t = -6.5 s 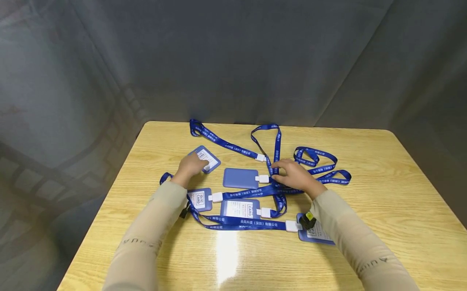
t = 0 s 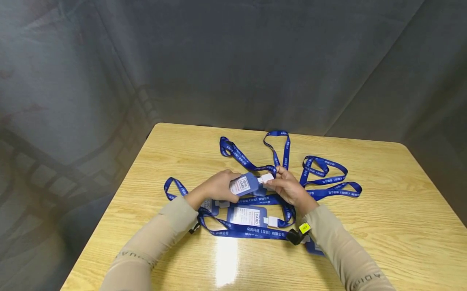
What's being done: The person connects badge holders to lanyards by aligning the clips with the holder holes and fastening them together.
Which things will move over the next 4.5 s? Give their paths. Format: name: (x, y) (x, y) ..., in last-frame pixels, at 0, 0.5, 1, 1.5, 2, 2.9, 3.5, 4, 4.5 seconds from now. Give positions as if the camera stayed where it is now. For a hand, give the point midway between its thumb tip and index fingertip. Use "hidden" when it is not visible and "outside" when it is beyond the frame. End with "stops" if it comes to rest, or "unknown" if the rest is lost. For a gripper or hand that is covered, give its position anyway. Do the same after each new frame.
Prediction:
blue badge holder with white card: (244, 185) (246, 186) (246, 188) (247, 189) (249, 184) (242, 176) (230, 172) (219, 171) (214, 171)
left hand: (242, 188) (245, 189) (245, 191) (246, 192) (246, 186) (240, 179) (228, 175) (216, 175) (212, 175)
right hand: (275, 179) (275, 180) (275, 185) (275, 187) (273, 181) (273, 171) (278, 171) (288, 173) (295, 174)

